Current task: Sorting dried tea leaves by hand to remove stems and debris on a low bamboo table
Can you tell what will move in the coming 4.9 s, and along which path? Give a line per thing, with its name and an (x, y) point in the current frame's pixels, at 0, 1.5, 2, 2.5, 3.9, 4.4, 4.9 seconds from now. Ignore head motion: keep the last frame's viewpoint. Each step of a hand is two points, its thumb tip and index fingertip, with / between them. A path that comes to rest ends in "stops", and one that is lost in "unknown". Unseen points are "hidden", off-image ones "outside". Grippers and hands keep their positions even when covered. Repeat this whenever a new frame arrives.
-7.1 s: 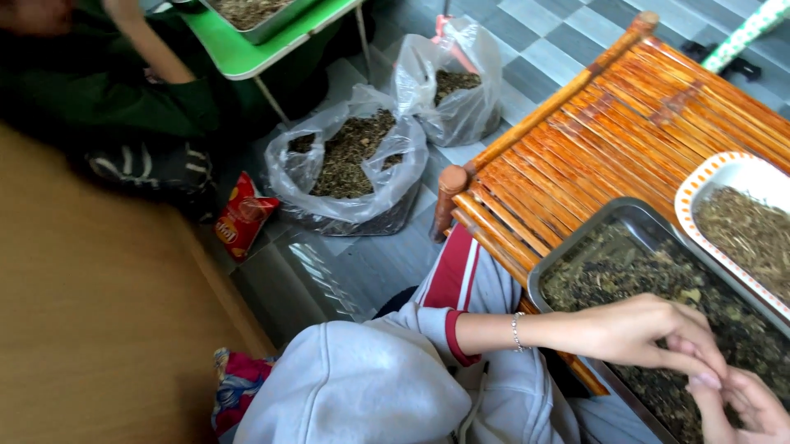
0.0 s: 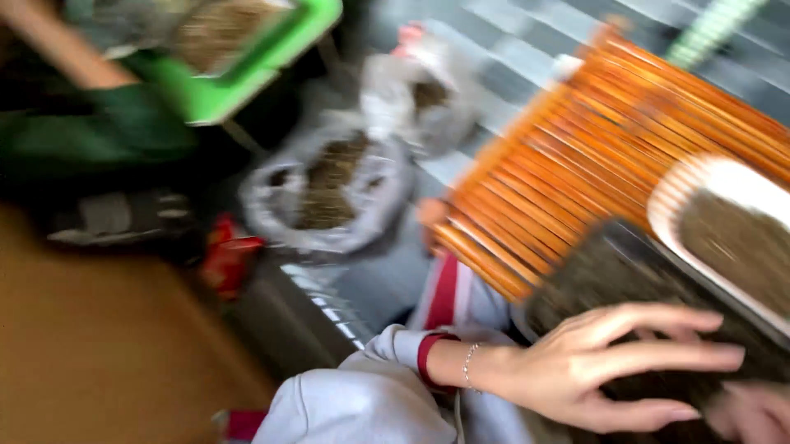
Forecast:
left hand: (677, 404)/(714, 365) (732, 430)/(735, 419) (733, 419)/(743, 418) (673, 412)/(684, 406) (704, 392)/(721, 380) (693, 405)/(710, 392) (692, 415)/(719, 404)

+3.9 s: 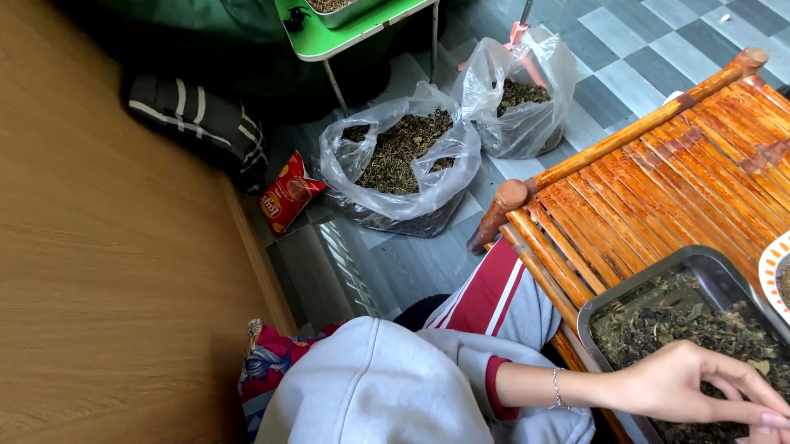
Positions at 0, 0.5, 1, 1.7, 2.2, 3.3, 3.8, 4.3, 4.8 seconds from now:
left hand: (769, 427)/outside (758, 434)/(784, 426) (758, 442)/outside (781, 439)/outside (787, 420)/outside (704, 387)/(732, 371) (735, 427)/(787, 390) (703, 417)/(757, 389) (716, 391)/(737, 378)

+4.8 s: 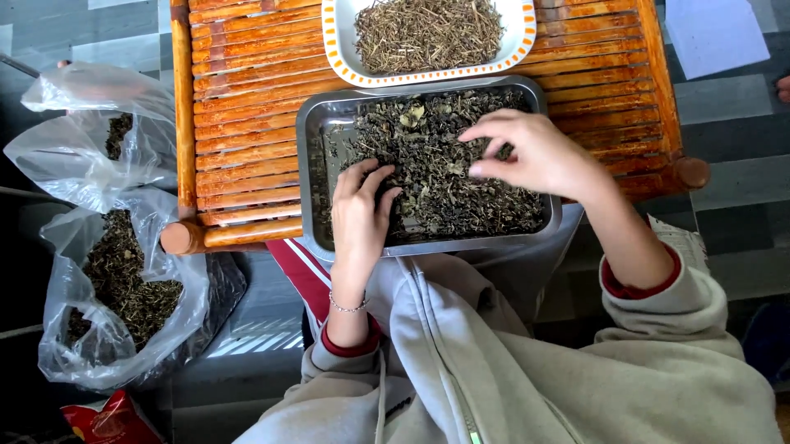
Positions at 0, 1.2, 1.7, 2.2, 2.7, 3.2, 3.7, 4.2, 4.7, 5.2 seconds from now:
handful of dried tea leaves: hidden (422, 162) (425, 164) (422, 165) (417, 163) (409, 166) (407, 176) (413, 170) (412, 178) (404, 181)
left hand: (401, 191)/(395, 171) (405, 142)/(429, 117) (410, 138)/(433, 106) (408, 136)/(440, 104) (403, 140)/(435, 108) (390, 143)/(423, 107) (394, 146)/(423, 112) (395, 142)/(426, 108) (396, 145)/(414, 138) (395, 151)/(412, 146)
right hand: (472, 168)/(461, 133) (421, 185)/(403, 146) (452, 154)/(439, 148) (451, 181)/(442, 174) (463, 160)/(458, 153) (443, 115)/(440, 110) (415, 165)/(409, 158) (469, 40)/(464, 10) (423, 159)/(417, 155) (432, 150)/(437, 153)

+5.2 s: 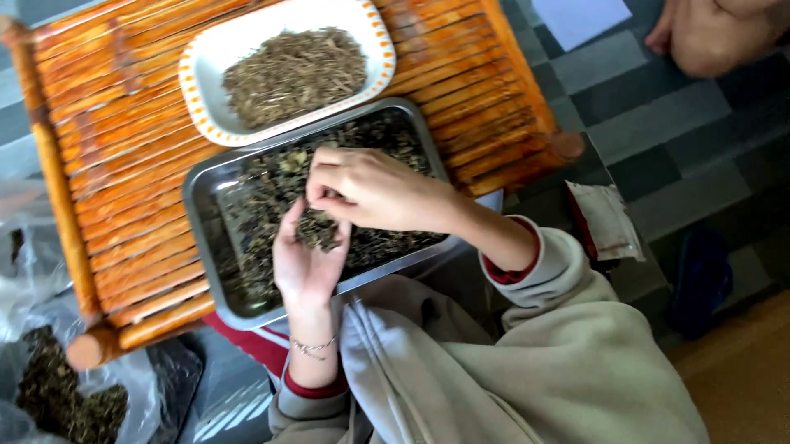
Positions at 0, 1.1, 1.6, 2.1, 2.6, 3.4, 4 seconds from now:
handful of dried tea leaves: (316, 229) (319, 228) (318, 230) (312, 231) (311, 228) (300, 231) (284, 232)
left hand: (298, 204)/(314, 194) (304, 207)/(313, 189) (302, 207)/(312, 199) (299, 209)/(310, 179) (297, 212)/(312, 174) (288, 218)/(293, 188) (281, 226)/(267, 209)
right hand: (323, 201)/(329, 202) (340, 176)/(341, 172) (334, 182)/(338, 178) (315, 149)/(326, 147) (312, 112)/(319, 109) (316, 258)/(316, 253) (299, 257)/(287, 252)

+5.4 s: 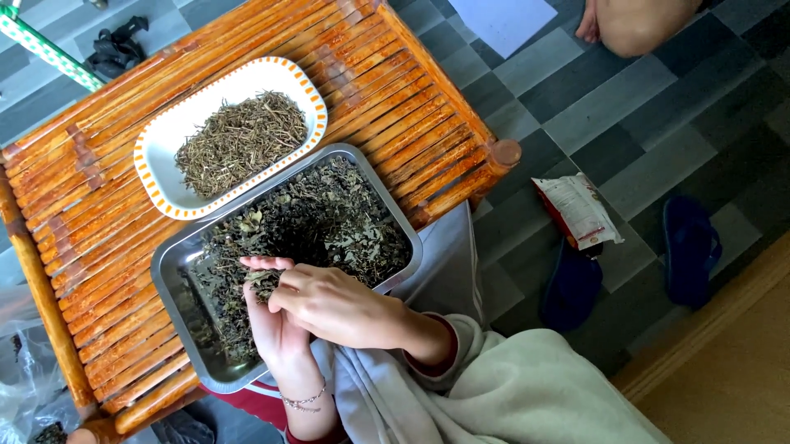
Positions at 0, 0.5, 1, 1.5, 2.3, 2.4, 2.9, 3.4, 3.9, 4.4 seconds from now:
handful of dried tea leaves: (262, 284) (256, 292) (254, 296) (254, 296) (246, 305) (243, 304) (256, 293) (255, 294) (261, 292) (264, 292)
left hand: (255, 282)/(242, 261) (254, 278)/(239, 272) (249, 281)/(236, 278) (249, 281)/(237, 280) (231, 288)/(221, 288) (235, 288)/(224, 287) (252, 276)/(242, 277) (252, 277)/(243, 279) (250, 277)/(236, 271) (248, 280)/(234, 271)
right hand: (293, 304)/(278, 307) (292, 316)/(277, 318) (295, 325)/(285, 331) (293, 326)/(275, 328) (288, 331)/(272, 330) (282, 332)/(268, 331) (283, 329)/(275, 332) (285, 332)/(272, 333) (501, 130)/(501, 116) (374, 221)/(365, 201)

